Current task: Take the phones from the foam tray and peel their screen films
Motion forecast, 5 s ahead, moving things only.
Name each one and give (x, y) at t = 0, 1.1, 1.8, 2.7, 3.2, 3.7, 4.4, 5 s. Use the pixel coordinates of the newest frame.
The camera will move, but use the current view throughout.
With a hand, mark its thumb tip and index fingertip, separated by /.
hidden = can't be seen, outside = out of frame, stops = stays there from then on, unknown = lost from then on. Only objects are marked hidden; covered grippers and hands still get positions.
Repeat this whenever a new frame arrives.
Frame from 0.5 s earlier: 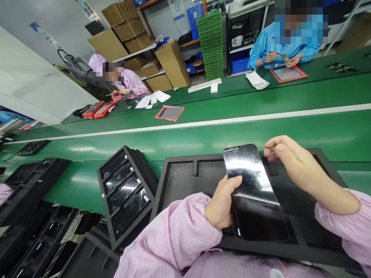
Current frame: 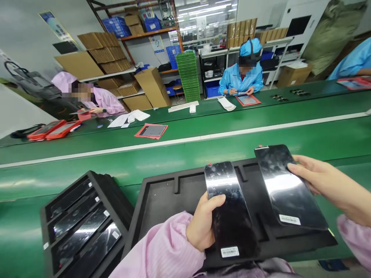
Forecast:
black smartphone with screen film: (288, 188) (271, 183) stops
black smartphone with screen film: (230, 210) (234, 203) (237, 205) (244, 186) (177, 181) (236, 197) (235, 201) (236, 193)
black smartphone with screen film: hidden hidden hidden hidden hidden (192, 177) (211, 198) (234, 204)
left hand: (228, 197)/(228, 191) (232, 207)/(229, 196) (218, 184)/(221, 183) (195, 205)/(200, 198) unknown

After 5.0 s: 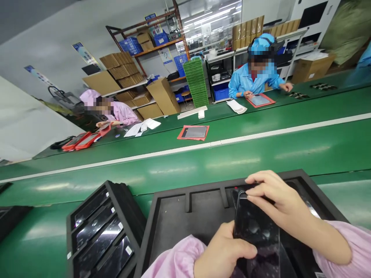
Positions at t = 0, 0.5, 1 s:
black smartphone with screen film: (256, 214) (258, 206) (258, 206)
black smartphone with screen film: (258, 236) (240, 225) (246, 237)
left hand: (256, 255)/(258, 240) (227, 207)/(232, 220) (231, 208)/(235, 210)
right hand: (255, 192)/(251, 199) (267, 248)/(248, 258) (246, 196)/(250, 202)

